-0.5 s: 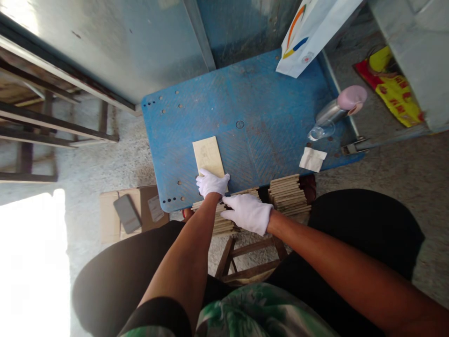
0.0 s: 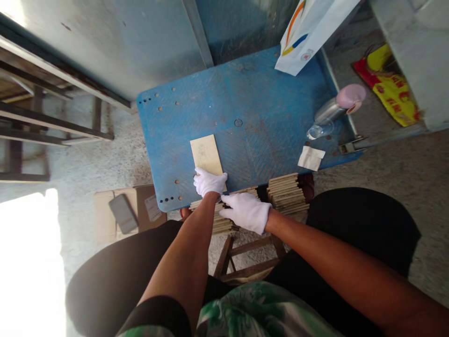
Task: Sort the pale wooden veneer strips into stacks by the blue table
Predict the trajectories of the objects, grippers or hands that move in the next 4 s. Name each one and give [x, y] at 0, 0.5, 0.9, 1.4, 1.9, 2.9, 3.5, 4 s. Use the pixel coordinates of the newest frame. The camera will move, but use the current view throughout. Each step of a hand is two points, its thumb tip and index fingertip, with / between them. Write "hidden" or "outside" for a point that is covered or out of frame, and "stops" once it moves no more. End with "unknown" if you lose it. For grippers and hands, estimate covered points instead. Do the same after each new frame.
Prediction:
pale rectangular wooden board: [208, 163] [207, 163] [206, 163] [214, 164] [223, 160] [213, 167] stops
right hand: [220, 212]/[223, 208] [221, 209]/[224, 205] [220, 208]/[223, 205] [218, 211]/[222, 206] [225, 201]/[231, 198] [228, 185]/[240, 155] [228, 187]/[236, 160] [225, 190]/[235, 159]

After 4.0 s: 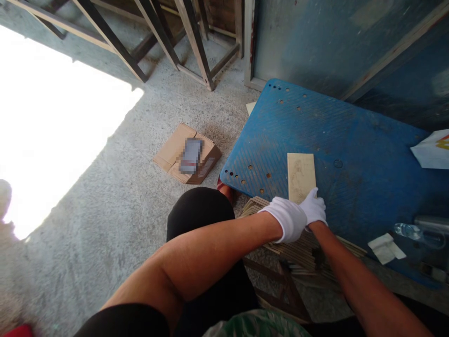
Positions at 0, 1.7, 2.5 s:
pale rectangular wooden board: [302, 181] [329, 194] [384, 332]
left hand: [300, 239]/[298, 221] [333, 207]/[332, 206] unknown
right hand: [287, 206]/[317, 189] [333, 217]/[329, 208] outside

